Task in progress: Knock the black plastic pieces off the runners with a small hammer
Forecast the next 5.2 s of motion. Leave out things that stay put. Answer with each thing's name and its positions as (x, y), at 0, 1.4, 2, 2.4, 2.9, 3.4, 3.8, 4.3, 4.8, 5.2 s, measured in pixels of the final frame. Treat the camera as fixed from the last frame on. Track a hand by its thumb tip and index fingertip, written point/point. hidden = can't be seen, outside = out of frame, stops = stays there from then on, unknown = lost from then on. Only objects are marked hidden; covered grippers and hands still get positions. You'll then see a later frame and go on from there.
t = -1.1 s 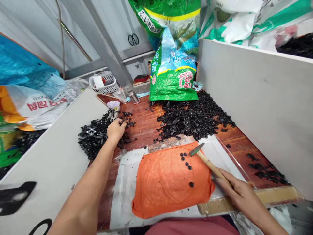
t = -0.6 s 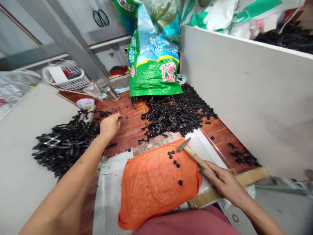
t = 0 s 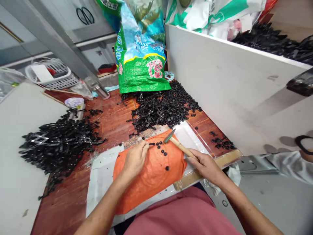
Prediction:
small wooden-handled hammer: (181, 148) (172, 143) (171, 144) (177, 141) (180, 149) (180, 149) (180, 148) (179, 149) (174, 156) (173, 160)
black plastic linked piece: (151, 144) (154, 144) (153, 144) (153, 148) (142, 164) (153, 166) (154, 165) (154, 166) (155, 167) (155, 169)
left hand: (147, 145)/(147, 151) (152, 145)/(151, 147) (152, 145)/(151, 147) (148, 146)/(150, 148) (141, 158)/(138, 163) (153, 157)/(153, 167) (154, 158)/(151, 167) (154, 159)/(152, 167) (154, 159)/(153, 170) (154, 161)/(154, 169)
right hand: (187, 157)/(181, 149) (184, 154)/(177, 142) (183, 154)/(176, 143) (187, 152)/(180, 140) (188, 157)/(182, 147) (188, 157)/(182, 147) (188, 157)/(183, 147) (189, 157)/(183, 148) (190, 166)/(180, 154) (188, 168)/(178, 156)

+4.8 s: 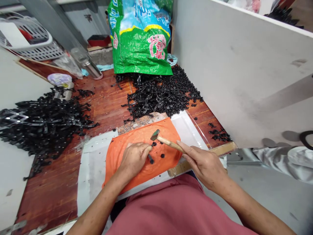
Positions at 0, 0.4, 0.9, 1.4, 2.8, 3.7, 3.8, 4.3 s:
small wooden-handled hammer: (171, 144) (170, 149) (159, 137) (166, 134) (182, 142) (175, 144) (175, 141) (174, 141)
black plastic linked piece: (150, 155) (151, 156) (157, 157) (150, 149) (157, 148) stops
left hand: (150, 147)/(148, 157) (150, 148)/(149, 156) (161, 157)/(158, 157) (145, 150)/(146, 139) (159, 140)/(156, 142) stops
right hand: (187, 155)/(177, 143) (184, 157)/(175, 145) (162, 153)/(161, 152) (160, 155)/(165, 156) (189, 153)/(183, 147) (190, 153)/(181, 141) (188, 152)/(180, 140) (185, 151)/(177, 138)

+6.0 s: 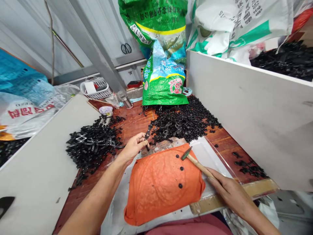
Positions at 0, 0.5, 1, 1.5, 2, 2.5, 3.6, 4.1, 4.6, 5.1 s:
small wooden-handled hammer: (201, 167) (197, 155) (187, 157) (180, 169) (203, 195) (205, 197) (199, 195) (188, 178) (187, 183) (208, 183)
black plastic linked piece: (148, 138) (169, 178) (182, 181) (173, 188) (174, 195) (175, 196) (175, 196) (181, 198) (182, 189) (178, 180)
left hand: (150, 139)/(149, 140) (170, 187)/(170, 181) (162, 171)/(156, 160) (171, 178)/(171, 187) (174, 188)/(171, 200) (175, 189)/(172, 199) (175, 188)/(175, 195) (180, 197)/(174, 188) (178, 179)/(178, 188) (178, 171)/(177, 180)
right hand: (209, 176)/(201, 166) (200, 171)/(197, 171) (184, 175)/(186, 176) (185, 194)/(181, 190) (222, 215)/(209, 196) (221, 215)/(209, 196) (223, 215)/(208, 192) (191, 200)/(194, 201) (190, 206)/(189, 202) (223, 201)/(212, 182)

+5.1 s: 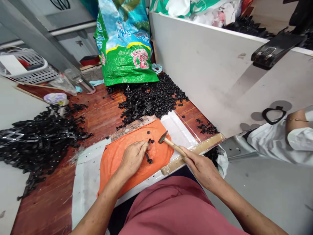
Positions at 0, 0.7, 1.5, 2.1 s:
black plastic linked piece: (148, 152) (143, 141) stops
left hand: (147, 144)/(148, 153) (143, 133)/(144, 141) stops

